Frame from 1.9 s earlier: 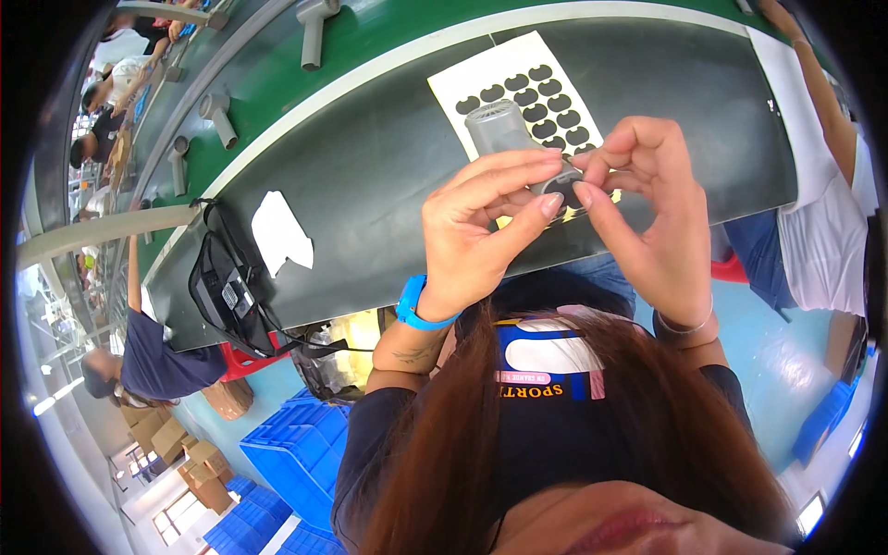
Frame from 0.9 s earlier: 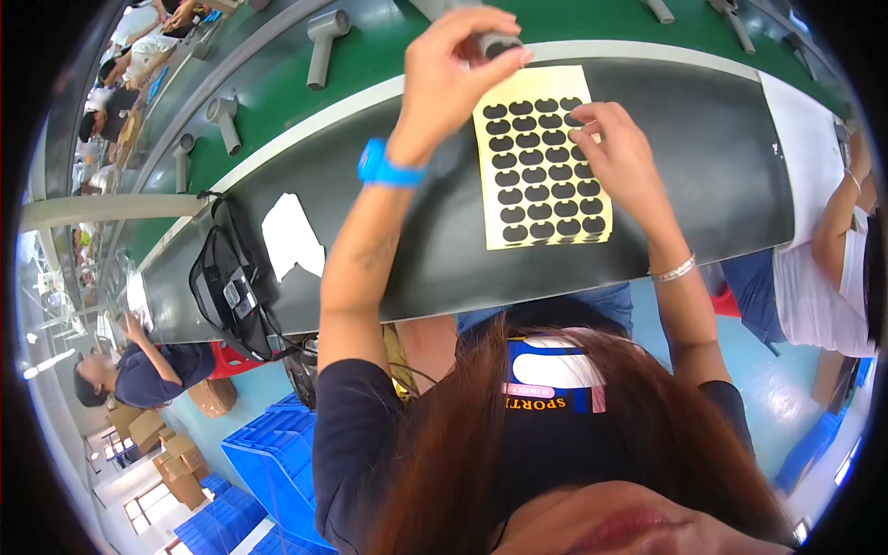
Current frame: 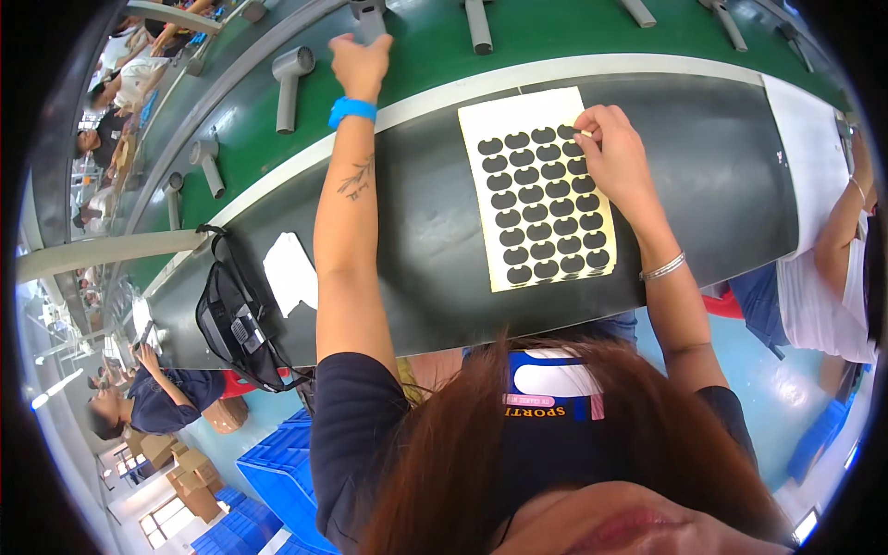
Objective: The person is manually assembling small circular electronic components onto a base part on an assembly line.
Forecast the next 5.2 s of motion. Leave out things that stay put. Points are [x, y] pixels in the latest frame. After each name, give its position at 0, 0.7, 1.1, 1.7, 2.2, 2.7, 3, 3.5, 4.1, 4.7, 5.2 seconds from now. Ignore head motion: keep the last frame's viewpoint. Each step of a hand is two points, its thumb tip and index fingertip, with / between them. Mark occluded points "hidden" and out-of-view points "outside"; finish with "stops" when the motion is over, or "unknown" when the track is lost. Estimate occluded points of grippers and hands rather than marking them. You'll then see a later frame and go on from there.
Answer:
gray hair dryer housing: [369, 18] [528, 183] [543, 191] [548, 194] [546, 193] [548, 193] [550, 194] [555, 197] [523, 179] [446, 96] [459, 107]
black oval sticker: [569, 132] [580, 195] [588, 267] [589, 264] [588, 263] [590, 265] [595, 264] [611, 265] [491, 227] [456, 161] [461, 171]
left hand: [384, 38]/[345, 38] [534, 223]/[517, 172] [553, 261]/[568, 220] [570, 276]/[579, 219] [566, 266]/[582, 223] [569, 269]/[584, 226] [575, 271]/[589, 232] [587, 274]/[601, 235] [529, 235]/[523, 197] [492, 162]/[486, 131] [492, 164]/[491, 142]
right hand: [579, 133]/[583, 125] [605, 132]/[608, 121] [613, 260]/[646, 218] [614, 259]/[646, 225] [612, 260]/[643, 230] [615, 260]/[642, 234] [618, 260]/[641, 231] [634, 263]/[652, 223] [586, 212]/[585, 189] [540, 196]/[540, 181] [536, 211]/[536, 194]

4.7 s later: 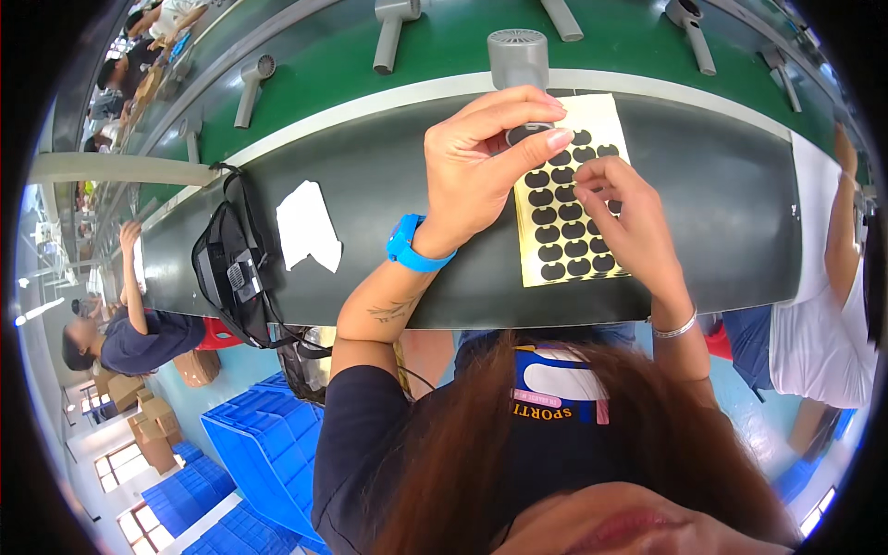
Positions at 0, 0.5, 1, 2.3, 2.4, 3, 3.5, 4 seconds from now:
gray hair dryer housing: [520, 76] [526, 97] [552, 133] [563, 153] [564, 152] [379, 129] [313, 143] [326, 169]
gray hair dryer housing: [561, 18] [561, 18] [561, 18] [561, 18] [561, 18] [561, 18] [561, 18] [395, 4]
black oval sticker: [526, 135] [531, 145] [556, 154] [575, 170] [575, 170] [381, 147] hidden hidden
left hand: [560, 144]/[562, 114] [563, 144]/[565, 124] [575, 172]/[581, 132] [585, 205]/[597, 140] [584, 205]/[597, 140] [415, 146]/[379, 121] [364, 145]/[342, 134] [417, 1]/[398, 3]
right hand: [583, 192]/[585, 179] [575, 206]/[578, 190] [619, 155]/[610, 122] [623, 144]/[591, 120] [622, 148]/[592, 121] [627, 191]/[616, 161] [640, 197]/[636, 181] [634, 209]/[629, 195]

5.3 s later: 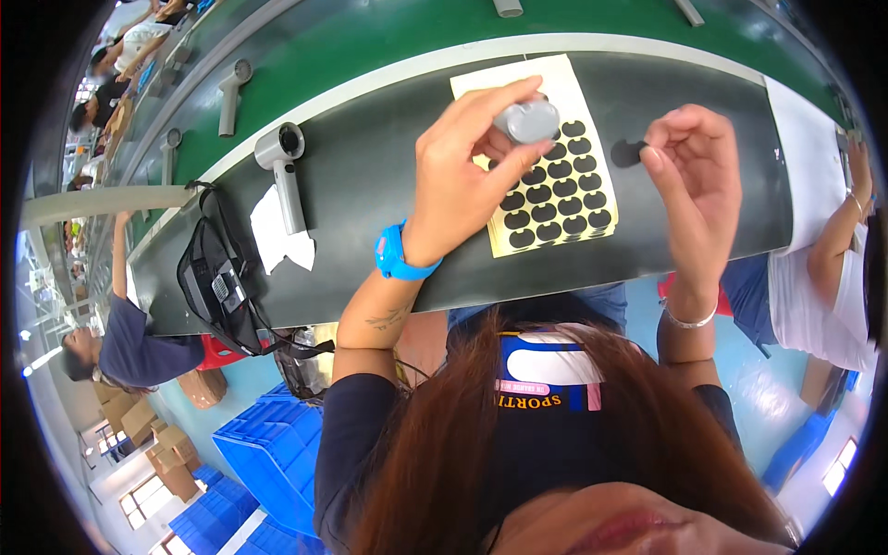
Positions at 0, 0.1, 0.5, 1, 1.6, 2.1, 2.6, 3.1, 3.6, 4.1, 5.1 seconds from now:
gray hair dryer housing: [522, 118] [535, 131] [537, 142] [539, 142] [540, 140] [543, 137] [547, 137] [539, 141] [498, 83] outside [365, 23]
gray hair dryer housing: [508, 7] [508, 7] [508, 7] [508, 7] [508, 7] [508, 7] [508, 7] [508, 7] [508, 7] [508, 7] [450, 86]
black oval sticker: [627, 154] [617, 175] [582, 190] [585, 191] [589, 192] [588, 190] [592, 189] [583, 185] [457, 87] hidden hidden
left hand: [538, 145]/[535, 87] [545, 169]/[555, 113] [567, 209]/[577, 147] [565, 204]/[584, 154] [566, 198]/[583, 153] [566, 198]/[584, 157] [569, 202]/[585, 158] [562, 199]/[579, 155] [478, 82]/[499, 56] [476, 22]/outside [449, 101]/[428, 58]
right hand: [639, 149]/[654, 121] [636, 165]/[662, 123] [606, 189]/[633, 147] [610, 189]/[639, 153] [611, 189]/[638, 157] [610, 187]/[638, 156] [619, 187]/[638, 148] [627, 173]/[648, 121] [576, 160]/[580, 134] [551, 111]/[552, 98] [587, 123]/[596, 105]

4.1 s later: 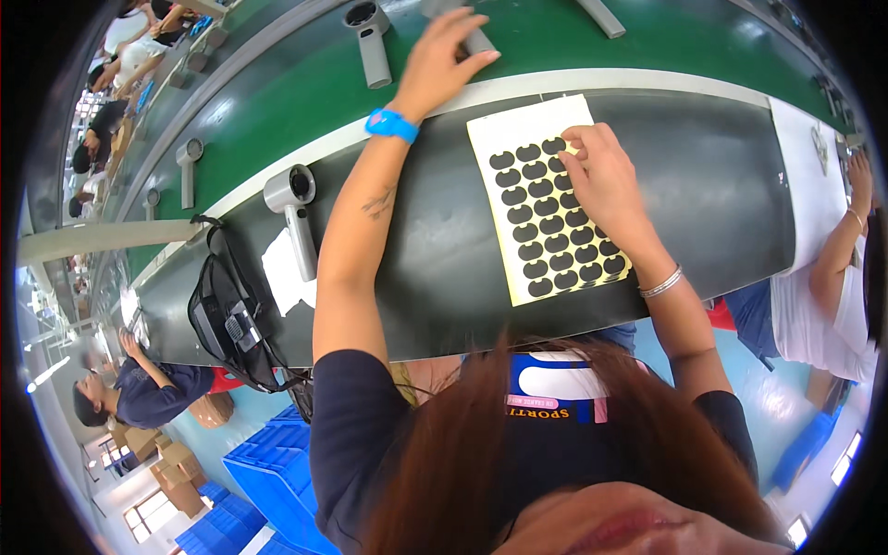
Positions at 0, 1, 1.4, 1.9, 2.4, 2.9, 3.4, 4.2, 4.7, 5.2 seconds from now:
gray hair dryer housing: [466, 28] [282, 109] stops
gray hair dryer housing: [370, 40] [477, 158] [548, 212] [550, 223] [553, 228] [559, 233] [561, 238] [567, 248] [554, 260] outside
yellow sheet of black stickers: [549, 200] [562, 236] [562, 236] [562, 236] [562, 236] [562, 236] [562, 236] [562, 236] [562, 236] [548, 212]
black oval sticker: hidden [594, 178] [582, 259] [585, 262] [584, 259] [587, 262] [585, 259] [591, 261] [563, 251] [524, 26]
left hand: [488, 56]/[476, 25] [476, 168]/[456, 123] [556, 260]/[571, 220] [567, 276]/[576, 226] [565, 271]/[576, 227] [565, 267]/[576, 224] [564, 266]/[576, 226] [570, 271]/[580, 232] [550, 259]/[562, 215] [547, 36]/[541, 16]
right hand: [566, 153]/[567, 139] [607, 178]/[617, 160] [604, 259]/[636, 221] [605, 261]/[635, 230] [605, 260]/[631, 229] [607, 261]/[637, 230] [605, 260]/[635, 229] [616, 259]/[641, 227] [609, 240]/[625, 207] [551, 198]/[553, 191]

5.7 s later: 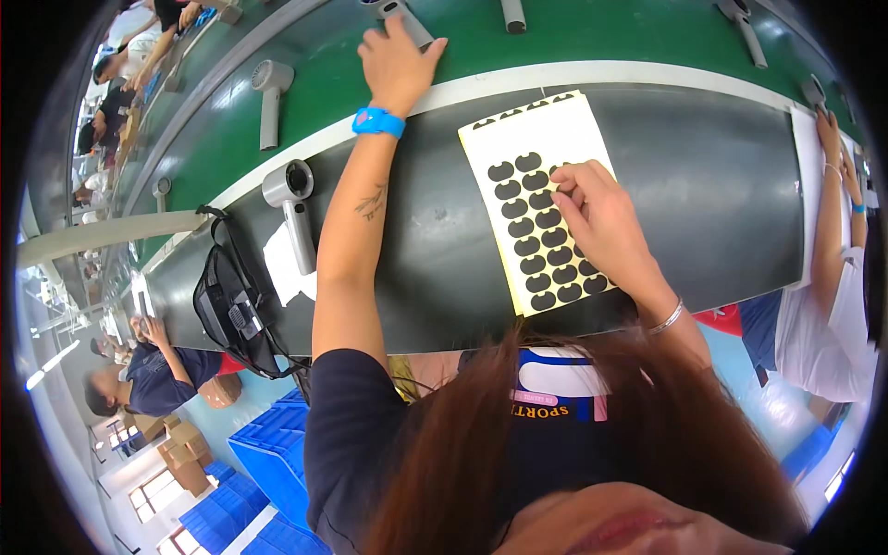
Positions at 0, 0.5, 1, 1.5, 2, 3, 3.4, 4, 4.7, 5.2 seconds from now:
gray hair dryer housing: [402, 19] [392, 66] [486, 262] [560, 308] [571, 308] [579, 303] [581, 304] [582, 299] [579, 294] [525, 247]
yellow sheet of black stickers: [544, 204] [550, 206] [559, 225] stops
black oval sticker: hidden hidden [560, 188] [600, 282] [600, 287] [600, 287] [603, 289] [605, 289] [610, 276] [541, 262]
left hand: [439, 40]/[402, 14] [335, 65]/[321, 27] [488, 188]/[469, 137] [563, 272]/[589, 238] [576, 294]/[595, 243] [574, 287]/[593, 247] [576, 292]/[596, 250] [578, 292]/[597, 253] [589, 286]/[601, 249] [560, 269]/[580, 245]
right hand: [560, 194]/[559, 179] [543, 161]/[547, 152] [570, 190]/[576, 177] [616, 283]/[653, 243] [618, 287]/[649, 254] [620, 286]/[651, 251] [622, 287]/[654, 252] [624, 288]/[652, 256] [670, 285]/[699, 236] [551, 242]/[532, 195]

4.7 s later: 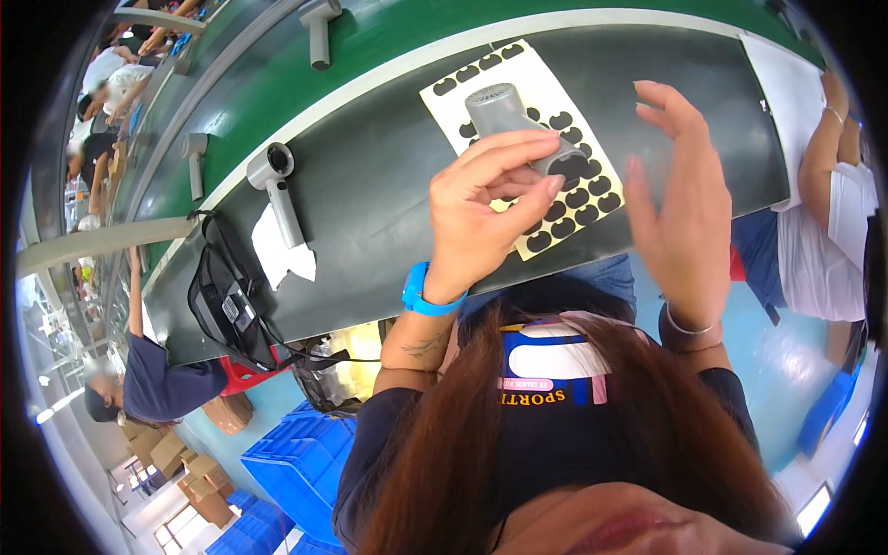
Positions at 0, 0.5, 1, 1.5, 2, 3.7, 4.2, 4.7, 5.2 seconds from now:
gray hair dryer housing: [509, 123] [467, 119] [425, 19] outside stops
gray hair dryer housing: outside outside outside outside outside [548, 125] stops
black oval sticker: [569, 168] [497, 162] hidden hidden hidden hidden hidden hidden hidden
black oval sticker: hidden hidden [472, 131] [469, 139] [461, 143] hidden [599, 175] stops
left hand: [552, 184]/[552, 142] [516, 164]/[531, 141] outside outside outside [582, 192]/[593, 139] [581, 192]/[594, 142] [586, 191]/[594, 142] [587, 195]/[599, 151]
right hand: [631, 164]/[632, 95] [512, 162]/[483, 118] [525, 104]/[517, 83] [482, 145]/[479, 130] [471, 145]/[473, 136] unknown

